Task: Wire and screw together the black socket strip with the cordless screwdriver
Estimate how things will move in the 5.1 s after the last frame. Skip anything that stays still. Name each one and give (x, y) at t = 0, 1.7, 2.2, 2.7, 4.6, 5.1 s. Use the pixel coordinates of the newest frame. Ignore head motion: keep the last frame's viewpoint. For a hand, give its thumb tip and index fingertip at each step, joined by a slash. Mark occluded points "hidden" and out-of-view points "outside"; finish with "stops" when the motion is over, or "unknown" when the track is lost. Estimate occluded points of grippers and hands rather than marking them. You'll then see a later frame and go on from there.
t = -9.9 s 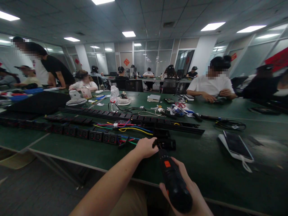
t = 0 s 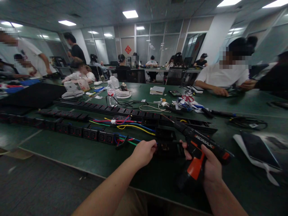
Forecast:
black and orange cordless screwdriver: (201, 149) (205, 157) (200, 154) (195, 152) hidden hidden
right hand: (201, 144)/(189, 139) (206, 154)/(192, 145) unknown

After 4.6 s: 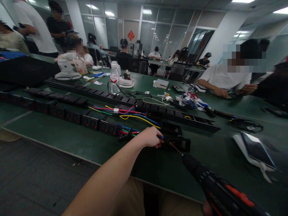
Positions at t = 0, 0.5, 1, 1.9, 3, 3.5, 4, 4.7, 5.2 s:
black and orange cordless screwdriver: hidden hidden hidden (198, 200) (202, 204) (197, 204) (198, 205) (202, 210) (202, 210)
left hand: (159, 143)/(164, 143) (159, 143)/(164, 143) (158, 142)/(164, 143) (169, 143)/(166, 136) (171, 153)/(178, 139) (170, 152)/(176, 141) stops

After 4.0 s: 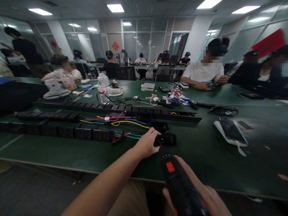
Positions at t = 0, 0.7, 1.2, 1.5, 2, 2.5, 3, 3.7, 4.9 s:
right hand: (174, 199)/(174, 159) (176, 206)/(171, 157) (177, 205)/(172, 157) (174, 197)/(171, 158) (175, 203)/(170, 157) (174, 201)/(169, 158) (174, 197)/(170, 159) (175, 199)/(171, 158) (173, 201)/(169, 160)

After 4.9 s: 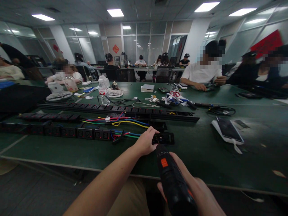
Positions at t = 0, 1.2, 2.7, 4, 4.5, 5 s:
right hand: (169, 193)/(166, 157) (168, 192)/(166, 157) (172, 194)/(166, 156) (169, 189)/(165, 157) (169, 183)/(166, 155) (168, 182)/(167, 155)

